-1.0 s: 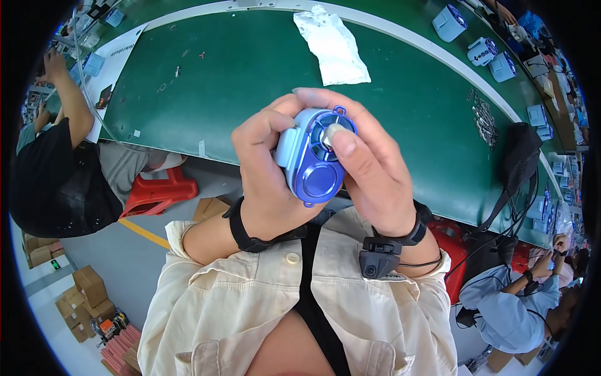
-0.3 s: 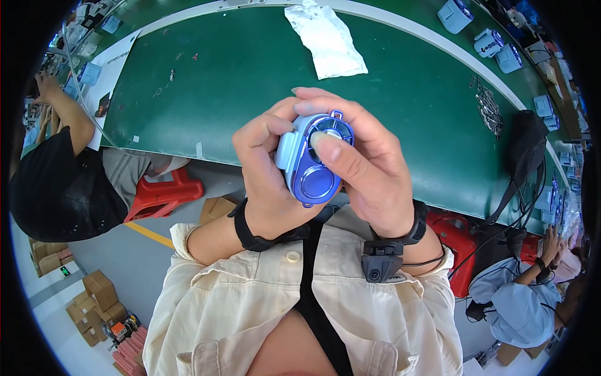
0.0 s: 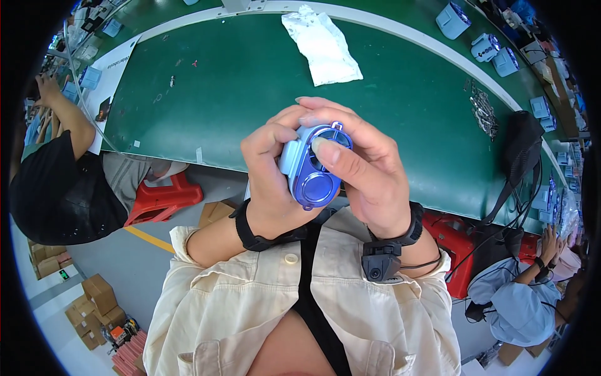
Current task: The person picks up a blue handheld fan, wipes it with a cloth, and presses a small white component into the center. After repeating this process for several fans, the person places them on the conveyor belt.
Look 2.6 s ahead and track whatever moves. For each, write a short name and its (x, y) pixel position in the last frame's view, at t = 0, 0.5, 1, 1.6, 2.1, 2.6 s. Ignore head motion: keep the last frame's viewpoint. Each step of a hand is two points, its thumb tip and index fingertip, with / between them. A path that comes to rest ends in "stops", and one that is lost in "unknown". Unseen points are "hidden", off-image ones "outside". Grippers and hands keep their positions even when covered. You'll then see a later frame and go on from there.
blue handheld fan: (315, 165) (328, 80) (343, 5) outside outside outside
left hand: (342, 172)/(291, 134) (361, 117)/(304, 52) (374, 50)/(319, 1) (314, 16)/outside (329, 39)/(323, 19) (341, 45)/(339, 26)
right hand: (322, 156)/(301, 114) (359, 59)/(323, 42) (327, 27)/outside outside (334, 39)/(321, 30) (344, 48)/(336, 37)

